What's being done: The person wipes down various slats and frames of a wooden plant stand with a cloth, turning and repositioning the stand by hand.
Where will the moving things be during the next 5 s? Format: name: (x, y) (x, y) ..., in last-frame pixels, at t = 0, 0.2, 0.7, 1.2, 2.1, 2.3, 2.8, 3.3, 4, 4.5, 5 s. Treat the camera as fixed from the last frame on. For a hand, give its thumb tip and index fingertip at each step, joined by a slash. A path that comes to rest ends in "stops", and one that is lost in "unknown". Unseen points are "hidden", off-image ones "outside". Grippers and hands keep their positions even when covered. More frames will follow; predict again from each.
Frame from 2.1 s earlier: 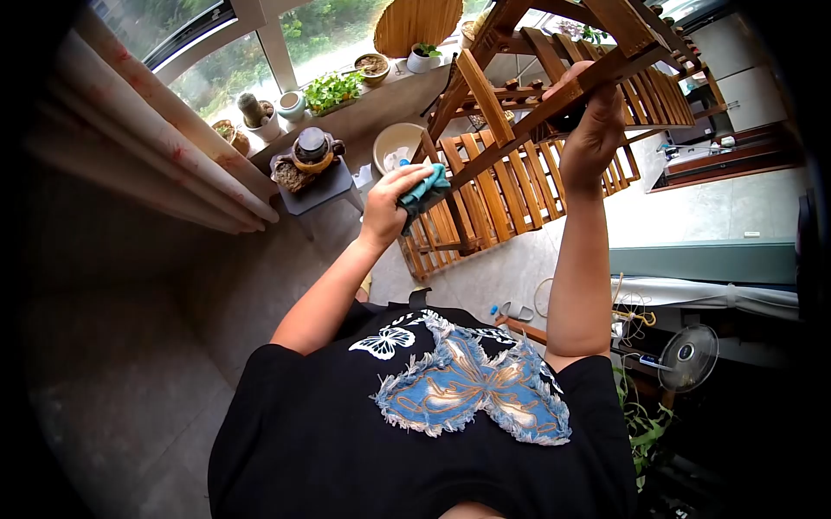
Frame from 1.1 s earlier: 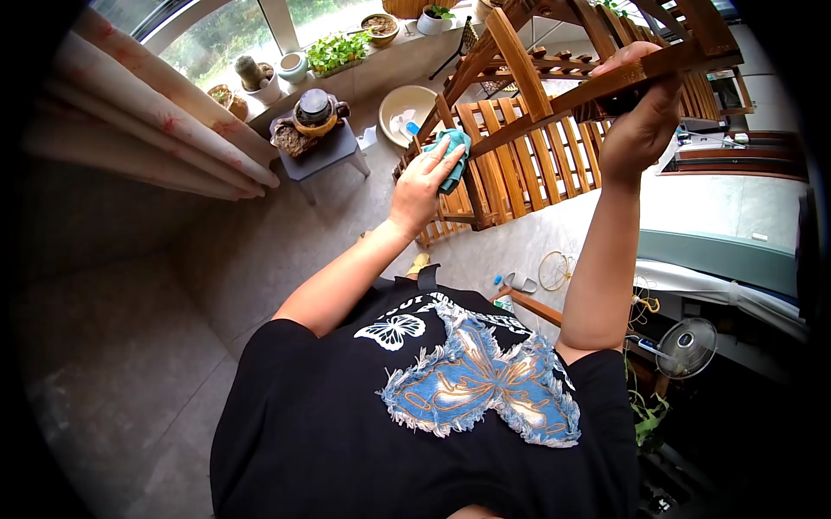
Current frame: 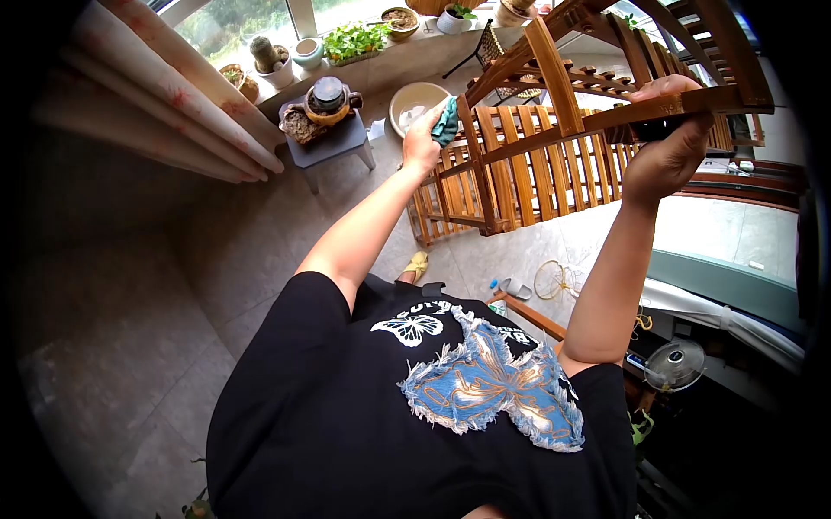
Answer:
teal cloth: (447, 123) (442, 135) (458, 169) (446, 210) (490, 242) (445, 216) (335, 219) (318, 249) (342, 212) (312, 155) (350, 221)
left hand: (432, 132)/(444, 102) (427, 146)/(437, 119) (452, 184)/(470, 153) (440, 210)/(445, 193) (487, 228)/(492, 216) (442, 208)/(448, 195) (331, 213)/(329, 199) (312, 243)/(309, 229) (344, 206)/(346, 188) (314, 147)/(322, 135) (351, 217)/(357, 205)
right hand: (710, 126)/(659, 88) (719, 135)/(665, 88) (717, 137)/(666, 89) (725, 137)/(677, 93) (710, 160)/(725, 129) (603, 198)/(611, 188) (504, 211)/(516, 201) (523, 223)/(532, 212) (522, 224)/(533, 215) stops

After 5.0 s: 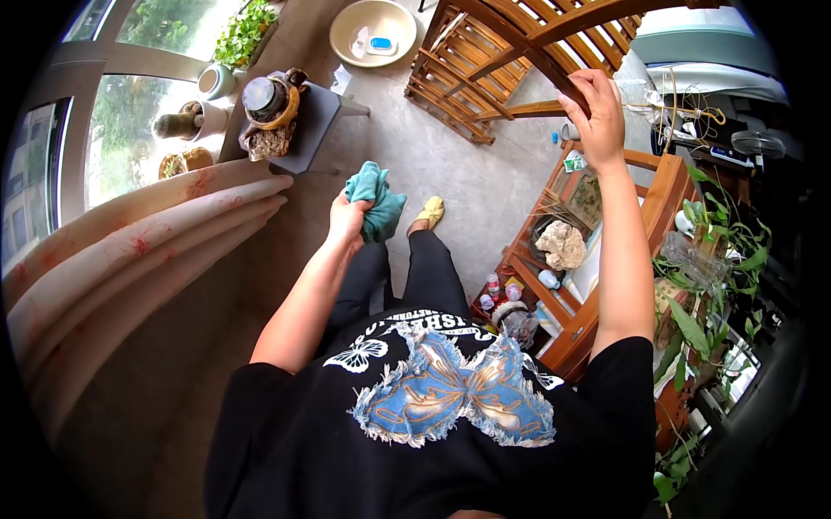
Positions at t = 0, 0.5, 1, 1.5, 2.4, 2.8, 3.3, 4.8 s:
teal cloth: (375, 201) (394, 170) (396, 118) (410, 72) (402, 86) (460, 93) (506, 120) (436, 103)
left hand: (373, 199)/(370, 180) (395, 170)/(390, 154) (392, 125)/(389, 109) (405, 79)/(406, 67) (385, 84)/(374, 71) (461, 99)/(471, 87) (502, 130)/(514, 136) (430, 108)/(440, 97)
right hand: (560, 95)/(569, 81) (544, 132)/(553, 123) (485, 77)/(490, 60) stops

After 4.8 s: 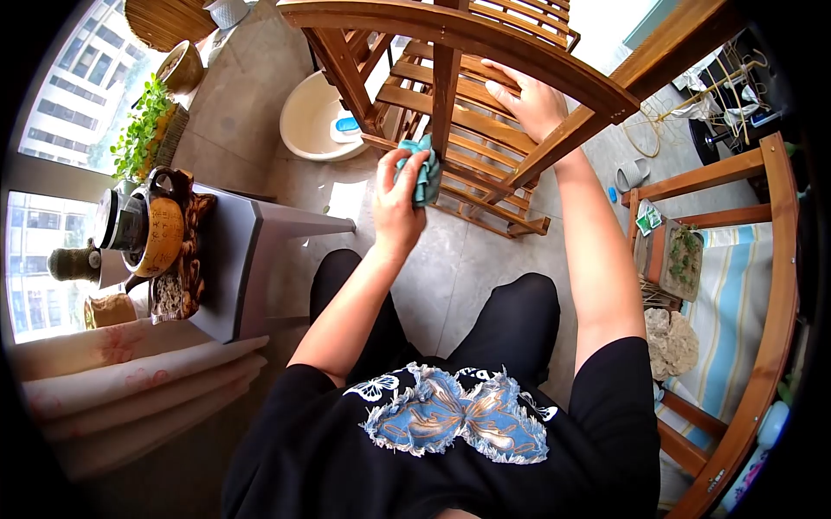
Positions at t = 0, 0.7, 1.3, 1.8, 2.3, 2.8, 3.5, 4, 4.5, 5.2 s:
teal cloth: (422, 171) (409, 214) (444, 202) (541, 228) (406, 214) (464, 241) (502, 241) (461, 199) (458, 215) (405, 193)
left hand: (415, 187)/(425, 154) (391, 204)/(378, 185) (443, 219)/(442, 190) (530, 246)/(547, 232) (397, 203)/(390, 186) (448, 225)/(442, 204) (497, 244)/(507, 230) (459, 210)/(467, 193) (445, 204)/(446, 192) (385, 181)/(395, 177)

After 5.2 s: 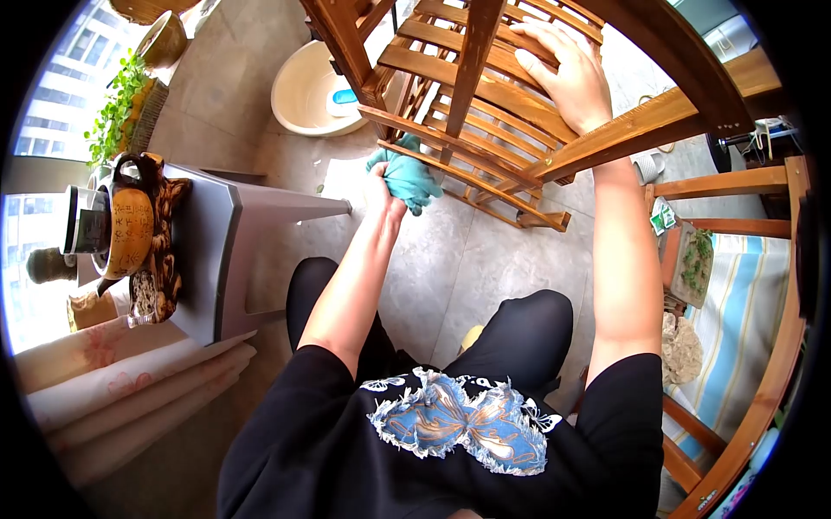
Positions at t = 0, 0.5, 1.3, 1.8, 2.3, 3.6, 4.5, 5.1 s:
teal cloth: (408, 175) (489, 237) (412, 180) (501, 209) (406, 155) (359, 188) (376, 145) (393, 174)
left hand: (385, 160)/(397, 156) (477, 216)/(481, 210) (406, 181)/(398, 159) (509, 241)/(524, 213) (380, 137)/(386, 129) (314, 146)/(301, 119) (367, 161)/(370, 137) (385, 174)/(391, 151)

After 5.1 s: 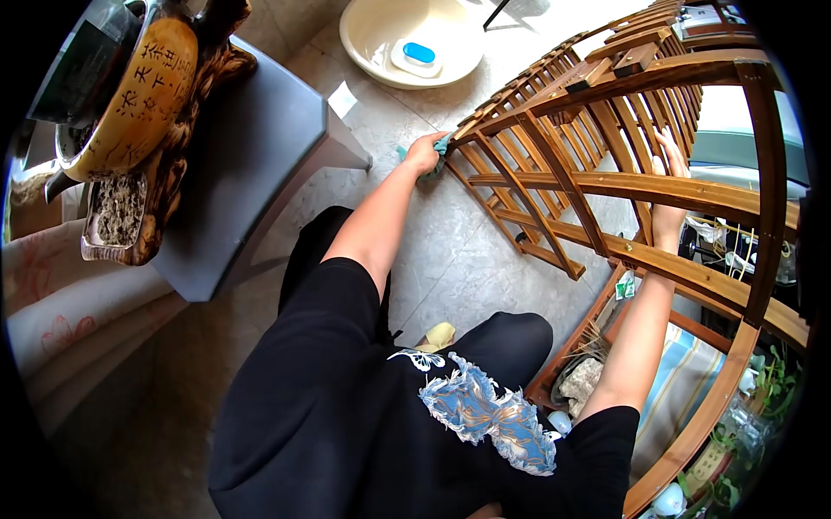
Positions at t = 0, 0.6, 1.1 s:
teal cloth: (436, 154) (460, 198) (482, 244)
left hand: (429, 151)/(445, 132) (461, 189)/(461, 178) (497, 233)/(500, 231)
right hand: (657, 156)/(660, 133) (656, 160)/(660, 137) (662, 166)/(670, 151)

